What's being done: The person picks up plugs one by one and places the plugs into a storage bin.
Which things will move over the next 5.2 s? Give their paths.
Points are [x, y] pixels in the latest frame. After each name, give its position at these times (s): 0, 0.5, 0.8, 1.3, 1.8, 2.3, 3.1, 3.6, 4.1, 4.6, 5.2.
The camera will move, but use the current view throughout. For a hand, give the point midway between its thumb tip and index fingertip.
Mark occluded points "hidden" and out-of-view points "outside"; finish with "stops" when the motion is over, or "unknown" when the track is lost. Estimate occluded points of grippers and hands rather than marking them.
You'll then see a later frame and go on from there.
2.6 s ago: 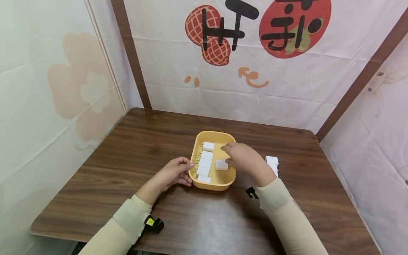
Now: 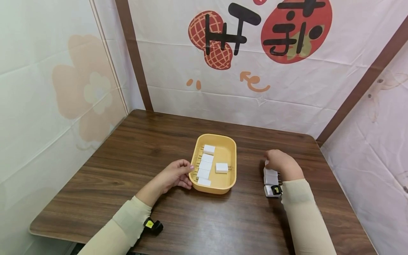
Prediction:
white plug adapter: [267, 163] [268, 163] [268, 163] [268, 162] [269, 162] [269, 162] [270, 158] [268, 157] [264, 156] [261, 155] [253, 156]
right hand: [257, 161] [258, 161] [259, 161] [260, 162] [261, 163] [261, 163] [260, 158] [258, 157] [254, 156] [250, 155] [242, 156]

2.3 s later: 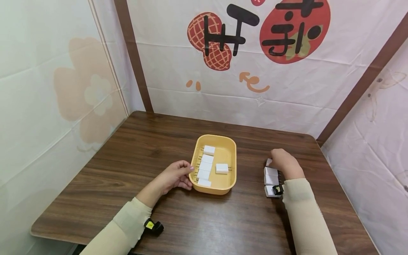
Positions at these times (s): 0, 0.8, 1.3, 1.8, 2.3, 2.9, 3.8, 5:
white plug adapter: [269, 162] [269, 159] [267, 157] [263, 156] [260, 156] [252, 156] [242, 161] [227, 169]
right hand: [261, 163] [260, 158] [258, 157] [254, 157] [250, 156] [241, 156] [231, 161] [218, 170]

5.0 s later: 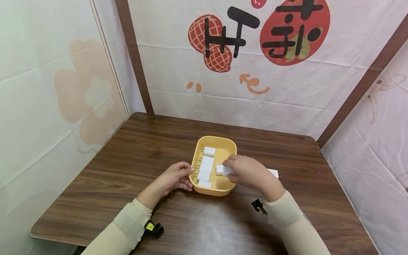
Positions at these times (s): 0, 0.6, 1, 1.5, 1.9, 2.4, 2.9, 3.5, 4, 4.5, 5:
white plug adapter: [228, 170] [224, 173] [223, 174] [219, 177] [218, 179] [218, 181] [221, 178] [220, 180] [221, 177] stops
right hand: [219, 171] [214, 174] [213, 175] [209, 178] [207, 181] [208, 184] [212, 182] [213, 182] [214, 179] [214, 178] [215, 175]

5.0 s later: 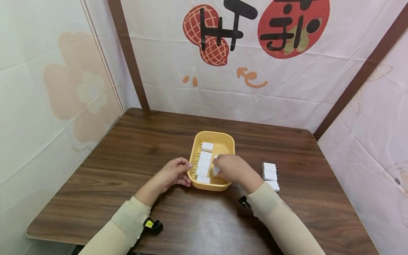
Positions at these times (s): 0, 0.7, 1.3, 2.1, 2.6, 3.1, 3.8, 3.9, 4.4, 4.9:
right hand: [210, 170] [213, 167] [226, 168] [245, 177] [254, 184] [255, 186] stops

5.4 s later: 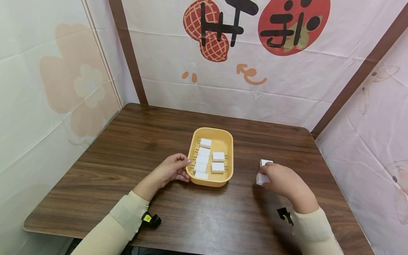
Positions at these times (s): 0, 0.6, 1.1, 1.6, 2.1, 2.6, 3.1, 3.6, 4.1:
white plug adapter: [262, 179] [259, 174] [251, 172] [240, 169] [230, 169] [221, 170] [216, 172] stops
right hand: [253, 180] [250, 174] [241, 172] [231, 170] [220, 170] [213, 171] [209, 174] stops

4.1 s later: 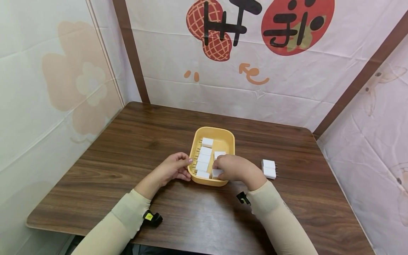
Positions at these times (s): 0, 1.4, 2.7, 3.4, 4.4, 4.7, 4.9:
right hand: [210, 176] [212, 173] [209, 167] [209, 167] [223, 162] [229, 163] [234, 164]

